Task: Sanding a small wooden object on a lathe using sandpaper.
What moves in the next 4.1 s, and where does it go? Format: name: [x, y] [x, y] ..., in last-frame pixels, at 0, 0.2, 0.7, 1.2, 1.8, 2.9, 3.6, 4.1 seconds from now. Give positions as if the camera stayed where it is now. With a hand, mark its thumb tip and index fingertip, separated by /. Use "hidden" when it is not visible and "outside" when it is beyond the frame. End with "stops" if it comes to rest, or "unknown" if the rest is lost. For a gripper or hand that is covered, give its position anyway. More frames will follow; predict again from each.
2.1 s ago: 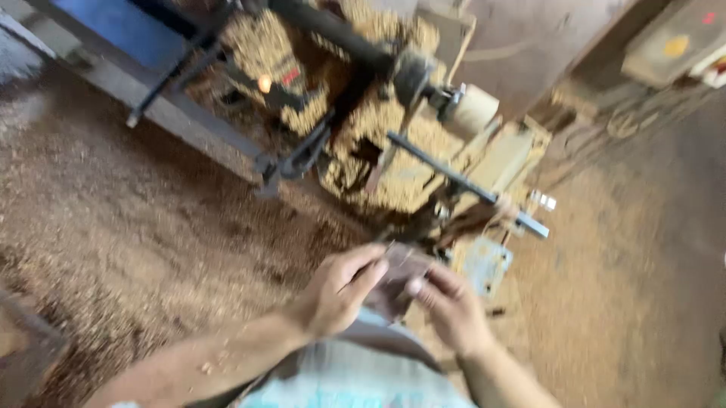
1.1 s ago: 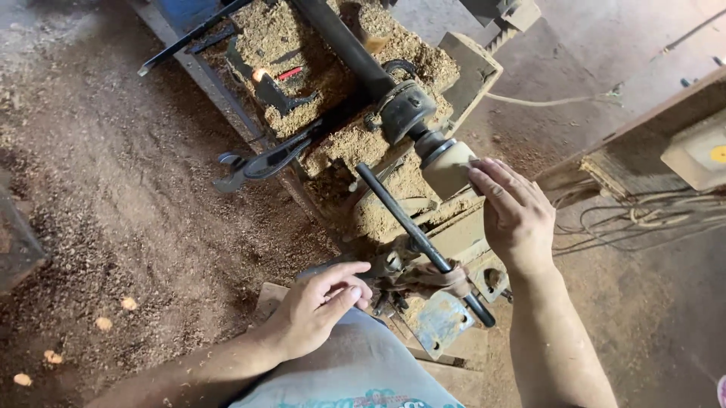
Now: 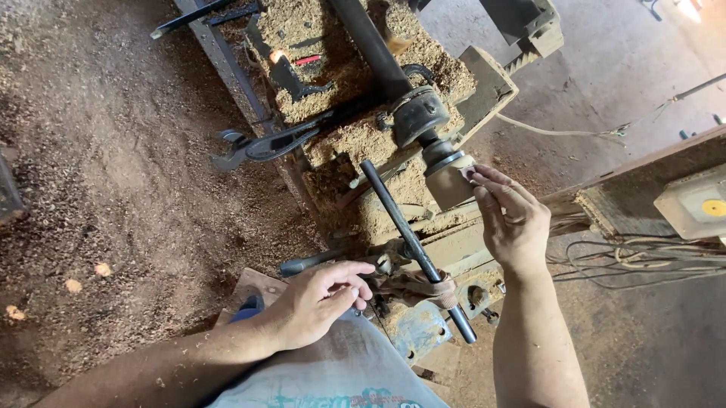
piece of purple-brown sandpaper: [468, 175] [469, 169] [461, 166] [471, 177] [483, 183] [481, 185] [482, 180] [488, 266]
left hand: [356, 289]/[373, 270] [355, 289]/[372, 272] [352, 290]/[370, 284] [363, 295]/[380, 282] [365, 303]/[379, 290] [370, 303]/[384, 288] [365, 303]/[381, 290] [404, 302]/[415, 255]
right hand: [477, 188]/[473, 177] [479, 182]/[473, 170] [473, 177]/[466, 162] [483, 191]/[478, 178] [498, 193]/[488, 188] [491, 197]/[490, 182] [491, 199]/[487, 186] [495, 271]/[486, 257]

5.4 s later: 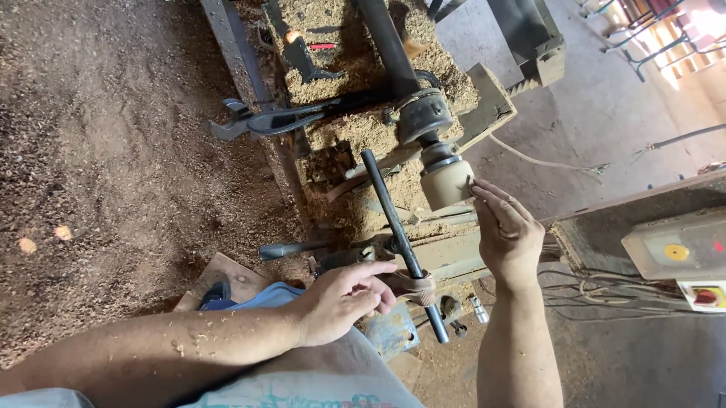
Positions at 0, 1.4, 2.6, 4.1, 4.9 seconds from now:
piece of purple-brown sandpaper: [472, 185] [465, 167] [473, 178] [471, 175] [434, 251]
left hand: [372, 294]/[398, 268] [365, 286]/[392, 270] [376, 283]/[398, 272] [370, 278]/[387, 267] [436, 252]/[432, 253]
right hand: [477, 199]/[473, 191] [474, 174]/[463, 162] [484, 187]/[475, 178] [481, 174]/[469, 165] [439, 255]/[465, 225]

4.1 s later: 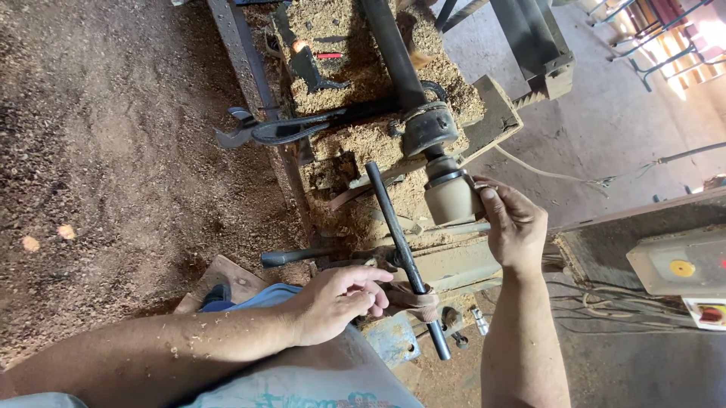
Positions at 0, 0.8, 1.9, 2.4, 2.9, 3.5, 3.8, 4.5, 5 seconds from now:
piece of purple-brown sandpaper: [476, 190] [437, 268] [416, 237] [439, 245] [439, 237] [436, 240] [455, 246] [484, 203] [475, 205]
left hand: [372, 293]/[389, 282] [440, 271]/[435, 271] [428, 204]/[422, 206] [451, 234]/[440, 239] [447, 226]/[438, 237] [448, 226]/[437, 233] [466, 230]/[455, 235] [451, 245]/[446, 245] [448, 244]/[441, 246]
right hand: [486, 191]/[475, 181] [443, 272]/[470, 243] [407, 286]/[422, 254] [451, 235]/[452, 233] [448, 221]/[451, 223] [449, 220]/[451, 226] [459, 242]/[463, 230] [492, 222]/[486, 198] [480, 226]/[469, 212]

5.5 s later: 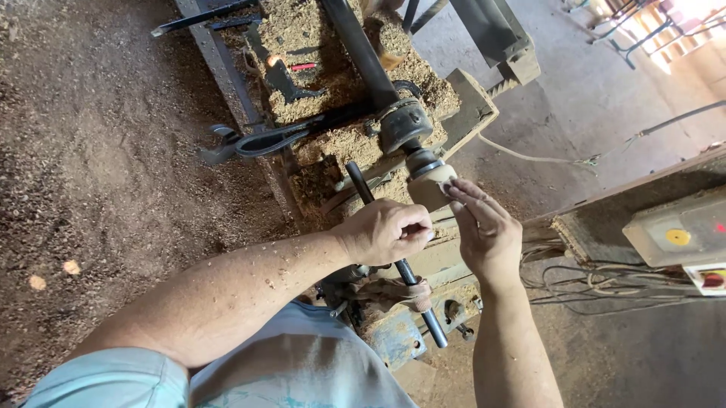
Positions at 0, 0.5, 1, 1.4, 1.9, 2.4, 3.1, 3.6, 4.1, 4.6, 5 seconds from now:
piece of purple-brown sandpaper: [447, 187] [439, 174] [438, 168] [437, 170] [463, 208] [458, 205] [465, 202] [485, 231] [459, 199] [464, 194] [463, 195]
left hand: [428, 232]/[420, 236] [428, 235]/[420, 238] [427, 237]/[421, 238] [426, 236]/[422, 239] [430, 232]/[428, 235] [441, 235]/[436, 238] [438, 234]/[436, 236] [440, 236]/[439, 239] [444, 231]/[440, 234] stops
right hand: [454, 202]/[447, 192] [445, 184]/[438, 180] [449, 173]/[440, 171] [449, 175]/[441, 174] [472, 214]/[472, 205] [450, 212]/[451, 213] [458, 212]/[459, 213] [503, 219]/[492, 213] [499, 179]/[470, 183] [504, 177]/[475, 178] [503, 179]/[475, 179]

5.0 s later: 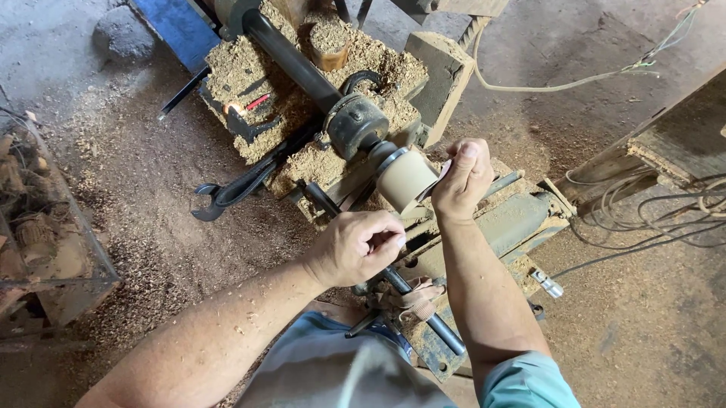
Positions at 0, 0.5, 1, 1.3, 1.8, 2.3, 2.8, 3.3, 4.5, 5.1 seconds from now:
piece of purple-brown sandpaper: [437, 178] [438, 187] [427, 263] [404, 281] [380, 288] [357, 221] [341, 210] [481, 291] [402, 352] [402, 352]
brownish lump of wax: hidden hidden hidden hidden hidden hidden hidden hidden [504, 289] [512, 246]
left hand: [403, 236]/[405, 236] [404, 235]/[403, 236] [419, 267]/[409, 248] [411, 255]/[406, 260] [400, 258]/[403, 253] [383, 208]/[394, 188] [380, 201]/[385, 178] [370, 221]/[380, 201] [239, 329]/[251, 320] [263, 325]/[275, 315]
right hand: [473, 146]/[448, 154] [470, 156]/[450, 160] [451, 212]/[460, 202] [438, 242]/[449, 209] [426, 256]/[433, 245] [402, 183]/[421, 181] [387, 172]/[406, 167] [586, 257]/[586, 259] [494, 287]/[511, 287] [517, 263]/[489, 226]

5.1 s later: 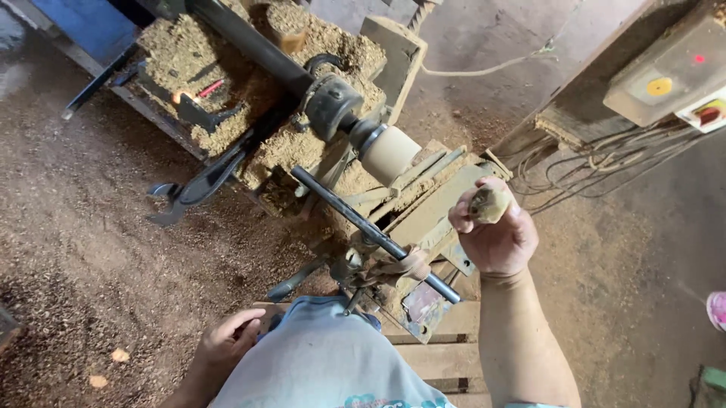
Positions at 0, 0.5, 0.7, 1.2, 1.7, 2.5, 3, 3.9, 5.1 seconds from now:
brownish lump of wax: [489, 204] [368, 296] [358, 286] [364, 225] [372, 184] [362, 173] [352, 163] [365, 175] [380, 189]
left hand: [255, 325]/[264, 313] [321, 318]/[318, 262] [350, 308]/[353, 254] [379, 246]/[353, 203] [359, 196]/[368, 170] [377, 188]/[356, 160] [367, 179]/[346, 158] [384, 192]/[363, 173] [395, 205]/[373, 171]
right hand: [509, 210]/[480, 185] [387, 303]/[355, 264] [377, 283]/[354, 224] [386, 257]/[382, 220] [379, 265]/[383, 205] [379, 257]/[371, 204] [373, 261]/[368, 212] [376, 257]/[371, 206] [405, 242]/[398, 228]

